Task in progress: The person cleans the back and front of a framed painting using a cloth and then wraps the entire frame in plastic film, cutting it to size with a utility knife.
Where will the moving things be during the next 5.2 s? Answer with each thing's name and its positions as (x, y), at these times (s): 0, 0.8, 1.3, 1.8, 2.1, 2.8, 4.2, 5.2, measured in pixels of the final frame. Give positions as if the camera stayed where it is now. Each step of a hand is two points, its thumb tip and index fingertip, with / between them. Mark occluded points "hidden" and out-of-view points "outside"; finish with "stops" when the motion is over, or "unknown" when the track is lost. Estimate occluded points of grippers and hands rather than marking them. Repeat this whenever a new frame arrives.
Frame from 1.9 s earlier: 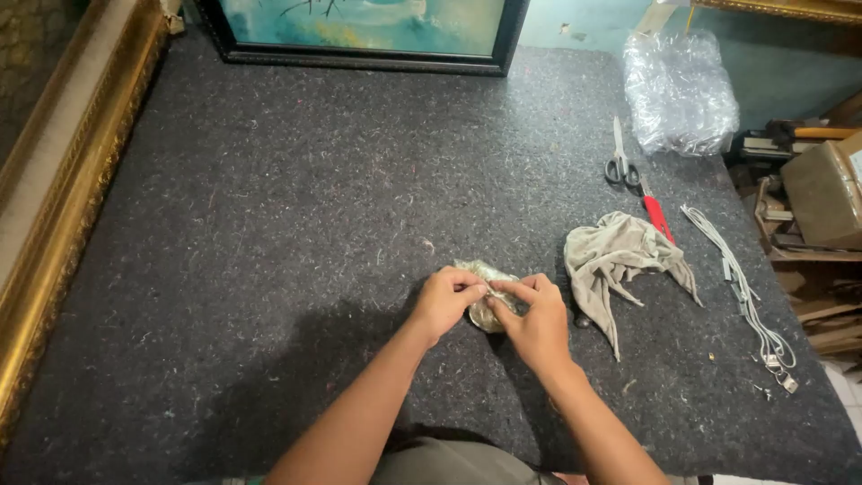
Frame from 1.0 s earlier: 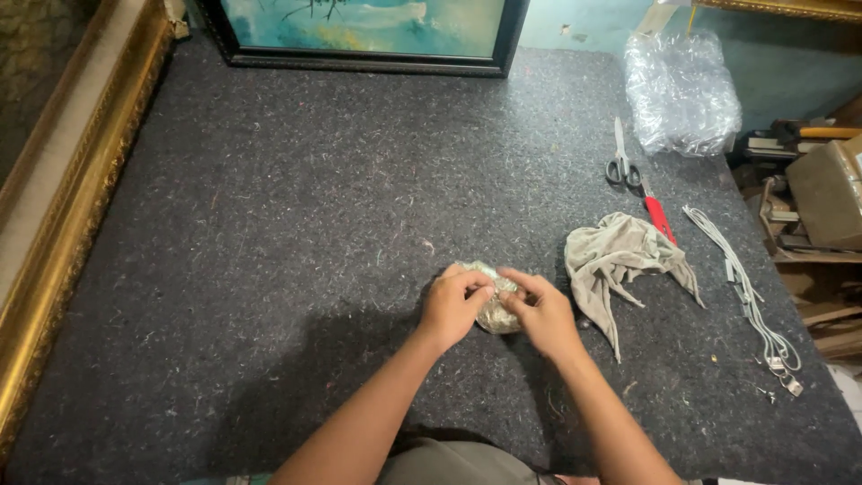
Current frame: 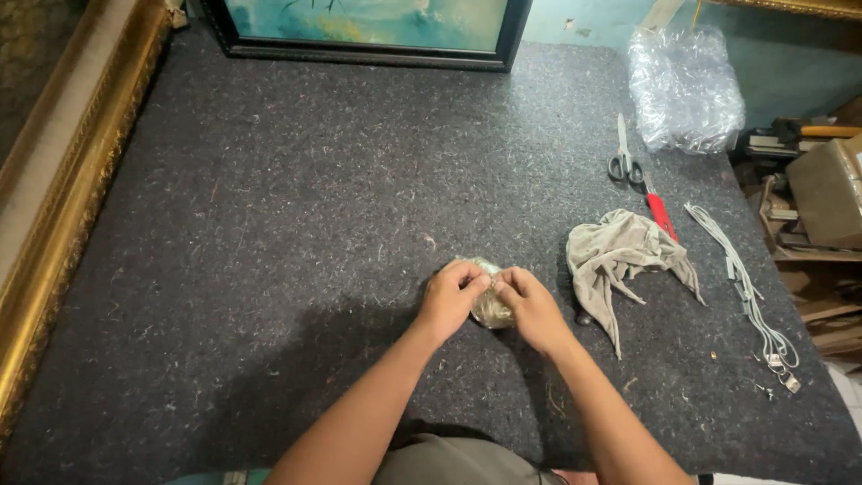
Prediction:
small crumpled plastic bag: (489, 294) (490, 289) (495, 289) (490, 290) (492, 292) (490, 292) (482, 285) (473, 287)
left hand: (489, 280)/(484, 281) (492, 291)/(488, 286) (500, 296)/(499, 283) (492, 285)/(493, 284) (487, 282)/(485, 285) (491, 280)/(489, 281) (488, 287)/(495, 282) (476, 282)/(482, 272)
right hand: (496, 285)/(496, 288) (495, 286)/(492, 282) (507, 281)/(506, 285) (491, 300)/(502, 286) (501, 286)/(502, 286) (494, 294)/(501, 267) (496, 283)/(504, 261) (486, 277)/(486, 271)

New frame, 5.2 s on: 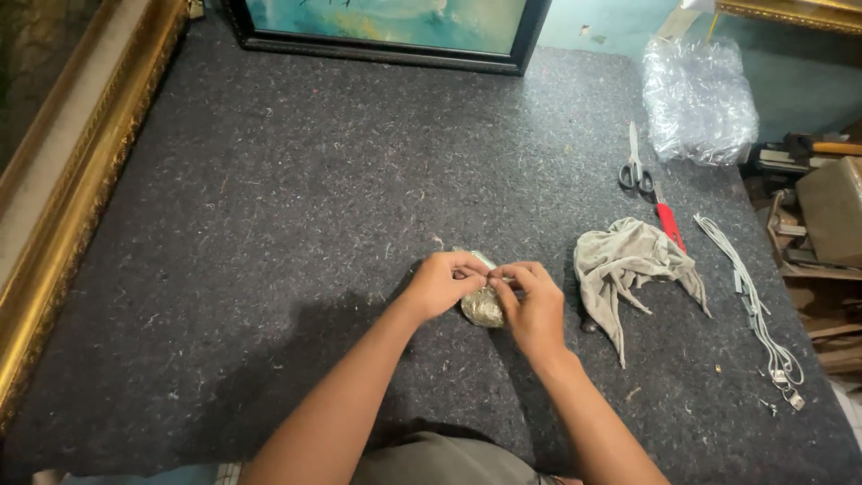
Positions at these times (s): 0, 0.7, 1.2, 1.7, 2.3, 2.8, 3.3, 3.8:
small crumpled plastic bag: (481, 290) (479, 281) (481, 292) (491, 290) (500, 294) (522, 281) outside hidden
left hand: (484, 285)/(490, 275) (485, 279)/(488, 273) (485, 282)/(485, 272) (496, 274)/(494, 274) (492, 279)/(486, 282) (495, 244)/(480, 239) (594, 242)/(592, 229) (554, 224)/(555, 216)
right hand: (494, 281)/(495, 275) (494, 288)/(497, 282) (481, 301)/(498, 296) (499, 287)/(509, 278) (502, 308)/(512, 305) (544, 291)/(550, 278) (698, 325)/(639, 273) (674, 293)/(622, 251)

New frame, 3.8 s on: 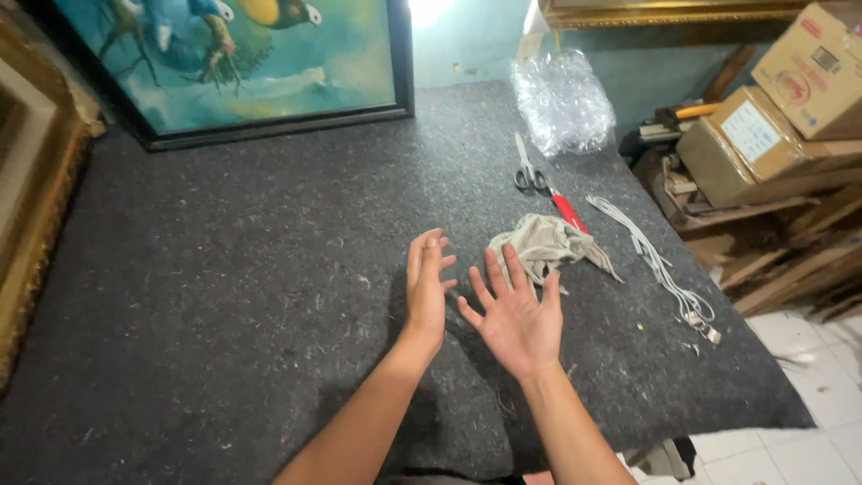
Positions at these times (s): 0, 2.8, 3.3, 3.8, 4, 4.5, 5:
gray cloth: (545, 247) (545, 247) (590, 392) (432, 468) (467, 421) (434, 465) (451, 391)
black-framed bird painting: (240, 57) (142, 69) (258, 360) (283, 328) (289, 313) (297, 309) (297, 309)
left hand: (432, 239)/(440, 231) outside outside outside outside outside/(414, 484) outside
right hand: (557, 271)/(505, 246) (588, 156)/(576, 150) (649, 332)/(615, 292) outside (470, 449)/(466, 404) (470, 472)/outside (440, 449)/(432, 430)

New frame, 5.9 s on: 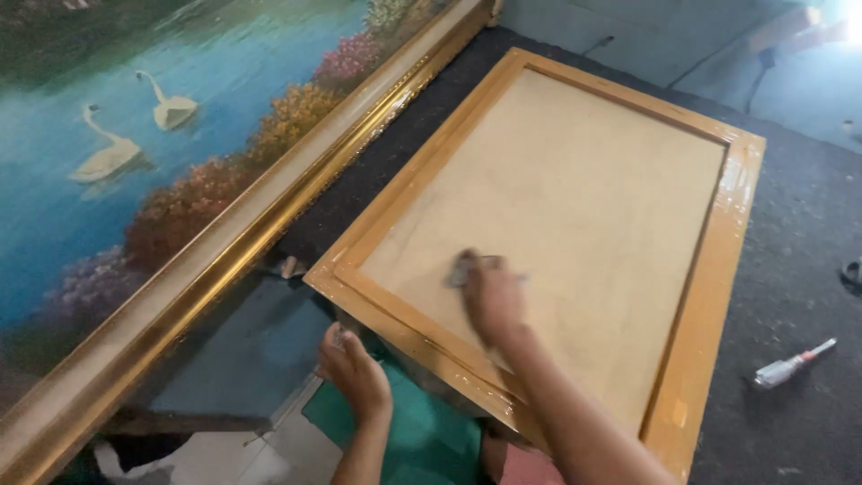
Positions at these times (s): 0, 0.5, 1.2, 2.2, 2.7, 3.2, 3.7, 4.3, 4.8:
gray cloth: (471, 272) (456, 173) (476, 144) (545, 74) (684, 162) (637, 248) (626, 336) outside hidden
black-framed bird painting: (566, 222) (566, 222) (542, 192) (554, 184) (552, 188) (565, 200) (551, 226) (651, 248) (858, 264)
left hand: (341, 334)/(336, 327) (331, 305)/(316, 299) (339, 264)/(311, 263) (467, 123)/(456, 120) (472, 123)/(456, 113) (583, 335)/(568, 296) (516, 423)/(545, 396) (682, 483)/(711, 414) outside
right hand: (474, 275)/(463, 263) (454, 181)/(460, 170) (488, 159)/(477, 137) (542, 82)/(546, 74) (675, 164)/(677, 154) (646, 268)/(631, 242) (620, 331)/(629, 330) outside unknown

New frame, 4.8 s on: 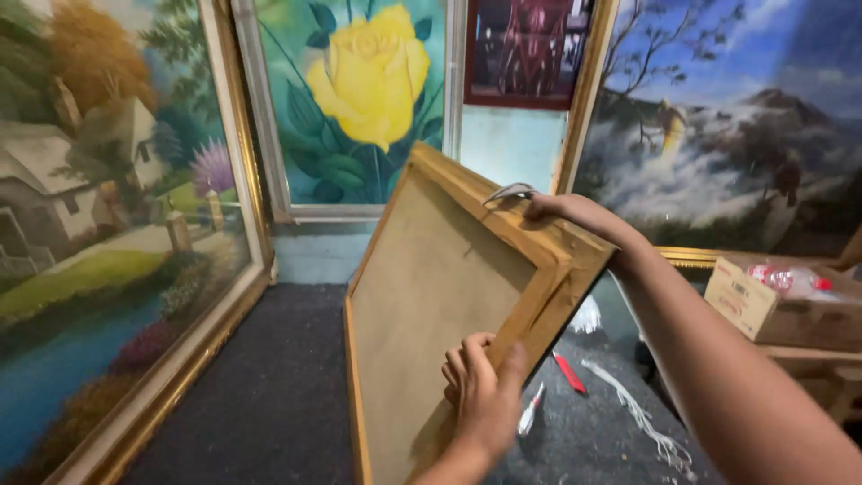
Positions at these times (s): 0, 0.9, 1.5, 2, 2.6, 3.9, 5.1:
gray cloth: (512, 197) (473, 162) (488, 211) (566, 338) (582, 424) (551, 444) (518, 372)
black-framed bird painting: (438, 330) (407, 268) (371, 264) (351, 337) (356, 370) (366, 378) (365, 375)
left hand: (519, 348)/(498, 349) (346, 136)/(337, 168) (343, 206)/(323, 234) (330, 352)/(324, 373) (353, 426)/(340, 453) (459, 474)/(454, 448) (487, 406)/(478, 413)
right hand: (528, 214)/(532, 225) (501, 177)/(498, 167) (493, 239)/(490, 225) (566, 305)/(572, 325) (573, 429)/(604, 436) (557, 457)/(537, 436) (525, 371)/(510, 361)

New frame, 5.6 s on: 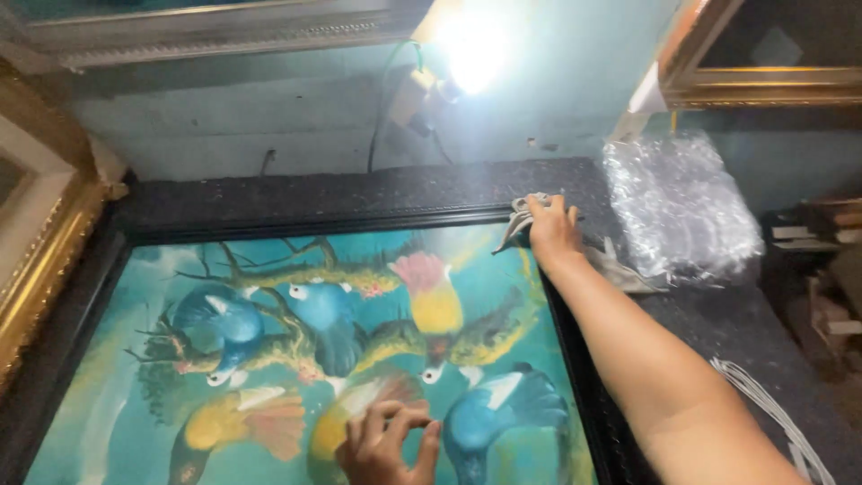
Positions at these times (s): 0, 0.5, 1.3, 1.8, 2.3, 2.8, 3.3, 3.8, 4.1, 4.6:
gray cloth: (559, 236) (482, 208) (163, 224) (46, 375) outside outside outside outside outside outside
black-framed bird painting: (317, 377) (331, 379) (209, 365) (76, 439) outside outside outside outside outside outside
left hand: (429, 424)/(425, 426) outside outside outside outside outside outside outside outside outside
right hand: (534, 204)/(539, 202) (436, 216)/(417, 197) (108, 245)/(94, 236) (25, 438)/outside outside outside outside outside outside outside

